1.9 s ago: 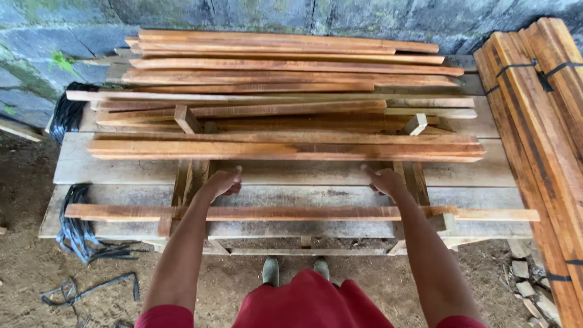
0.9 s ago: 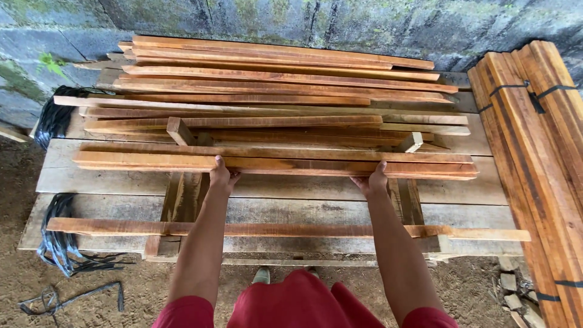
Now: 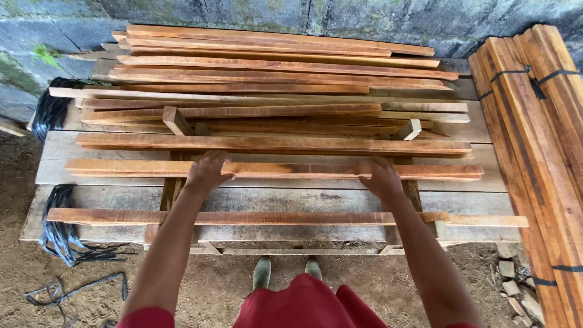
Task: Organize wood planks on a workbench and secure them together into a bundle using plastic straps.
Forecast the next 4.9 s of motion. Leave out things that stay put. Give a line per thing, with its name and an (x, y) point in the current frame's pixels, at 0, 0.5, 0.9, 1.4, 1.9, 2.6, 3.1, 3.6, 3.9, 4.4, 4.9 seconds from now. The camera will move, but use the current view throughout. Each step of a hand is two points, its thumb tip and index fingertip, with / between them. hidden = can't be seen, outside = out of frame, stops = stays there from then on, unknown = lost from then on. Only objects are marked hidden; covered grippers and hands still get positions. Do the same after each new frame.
orange wood planks with a dark patch: (275, 170) (273, 170) (272, 185) (271, 193) (268, 205) (276, 200) (272, 201) (273, 202) (272, 207) (268, 198) (268, 198)
left hand: (231, 176)/(228, 163) (229, 179)/(232, 162) (229, 194)/(228, 181) (240, 189)/(226, 192) (235, 200)/(224, 204) (245, 221)/(245, 198) (211, 221)/(211, 199) (212, 223)/(212, 200) (231, 222)/(215, 200) (235, 168)/(229, 165) (236, 151)/(239, 135)
right hand: (356, 179)/(365, 162) (357, 180)/(360, 172) (360, 191)/(363, 187) (351, 199)/(358, 192) (351, 204)/(356, 207) (333, 224)/(334, 202) (371, 221)/(375, 202) (370, 225)/(375, 204) (356, 209)/(372, 207) (349, 170)/(345, 163) (340, 152)/(342, 142)

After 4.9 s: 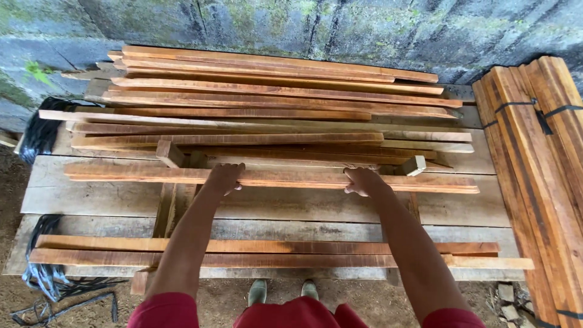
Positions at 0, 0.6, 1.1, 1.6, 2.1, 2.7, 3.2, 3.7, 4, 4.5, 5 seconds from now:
long orange-brown wood planks: (272, 178) (272, 180) (272, 199) (273, 211) (271, 228) (271, 237) (268, 236) (273, 237) (269, 237) (262, 232) (260, 230)
left hand: (237, 188)/(240, 171) (237, 188)/(240, 175) (236, 207)/(240, 193) (238, 220)/(239, 204) (252, 227)/(241, 224) (247, 233)/(243, 234) (260, 233)/(253, 234) (261, 233)/(256, 234) (258, 235)/(256, 234) (253, 235)/(254, 228) (205, 228)/(202, 232)
right hand: (346, 193)/(348, 181) (348, 192)/(350, 181) (346, 211)/(348, 200) (353, 221)/(355, 216) (335, 232)/(348, 226) (343, 238)/(350, 242) (327, 243)/(339, 239) (329, 237)/(343, 242) (264, 237)/(278, 239) (265, 232)/(280, 230) (262, 231)/(277, 228)

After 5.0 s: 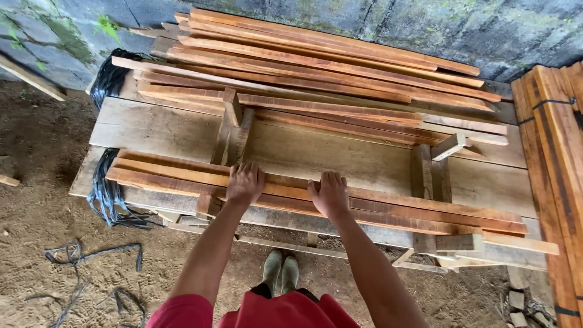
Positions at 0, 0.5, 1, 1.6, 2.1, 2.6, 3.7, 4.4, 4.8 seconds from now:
left hand: (261, 173)/(257, 177) (259, 172)/(257, 173) (259, 174)/(259, 173) (170, 157)/(166, 163) (167, 157)/(164, 164) (165, 158)/(165, 164) (125, 156)/(136, 145) (113, 157)/(132, 171) (127, 176)/(110, 177)
right hand: (310, 184)/(323, 185) (309, 184)/(321, 189) (308, 177)/(313, 183) (244, 166)/(255, 172) (237, 168)/(252, 177) (238, 168)/(253, 179) (233, 167)/(248, 176) (215, 168)/(233, 167) (214, 167)/(233, 166)

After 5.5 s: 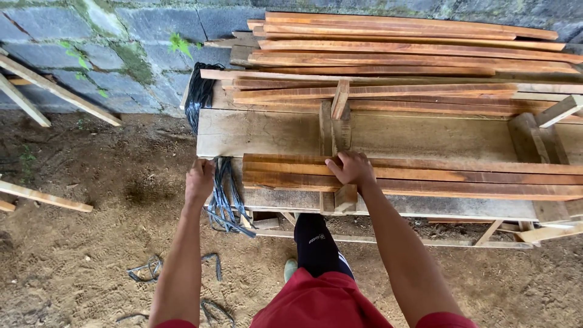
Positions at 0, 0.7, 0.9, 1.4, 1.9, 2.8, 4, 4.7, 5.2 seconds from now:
black plastic strap: (215, 173) (233, 152) (276, 141) (269, 148) (277, 158) (338, 136) (301, 159) (319, 187) (312, 194)
left hand: (211, 165)/(212, 168) (234, 113)/(237, 113) (277, 121)/(274, 116) (233, 134)/(244, 132) (275, 153)/(288, 151) (287, 145)/(287, 142) (295, 200)/(297, 196) (312, 214)/(318, 208) (308, 210)/(314, 203)
right hand: (328, 162)/(340, 160) (308, 161)/(304, 152) (282, 164)/(278, 145) (347, 164)/(344, 170) (315, 165)/(310, 144) (338, 136)/(336, 134) (317, 155)/(327, 156) (324, 157)/(322, 157) (321, 165)/(312, 161)

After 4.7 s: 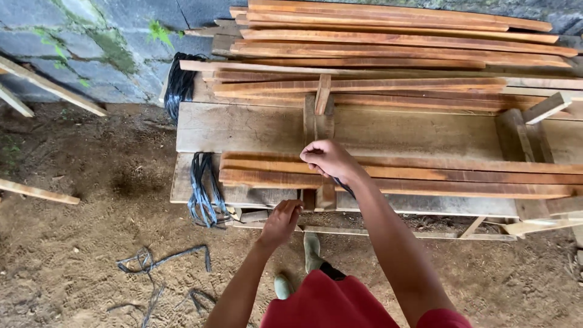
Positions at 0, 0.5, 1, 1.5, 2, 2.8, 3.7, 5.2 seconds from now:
black plastic strap: (302, 187) (294, 194) (296, 154) (295, 138) (298, 139) (300, 144) (300, 147) (301, 162)
left hand: (296, 212)/(302, 207) (291, 209)/(297, 203) (298, 164)/(298, 162) (296, 133)/(295, 137) (300, 138)/(292, 145) (302, 148)/(306, 150) (291, 132)/(298, 143) (282, 149)/(290, 156)
right hand: (305, 158)/(304, 157) (300, 166)/(292, 162) (296, 133)/(295, 142) (303, 130)/(303, 139) (304, 123)/(308, 112) (309, 128)/(309, 135) (313, 140)/(301, 136) (293, 112)/(293, 125)

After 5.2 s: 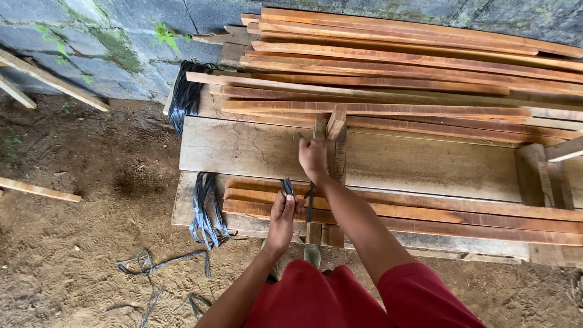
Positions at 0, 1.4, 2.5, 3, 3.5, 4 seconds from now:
left hand: (289, 195)/(298, 203) (304, 192)/(291, 192) (297, 189)/(292, 190) (294, 174)/(297, 191) (296, 179)/(296, 200) (294, 180)/(296, 201)
right hand: (303, 140)/(301, 152) (289, 171)/(295, 167) (316, 156)/(311, 161) (311, 148)/(315, 155) (280, 164)/(285, 170) (282, 159)/(288, 167)

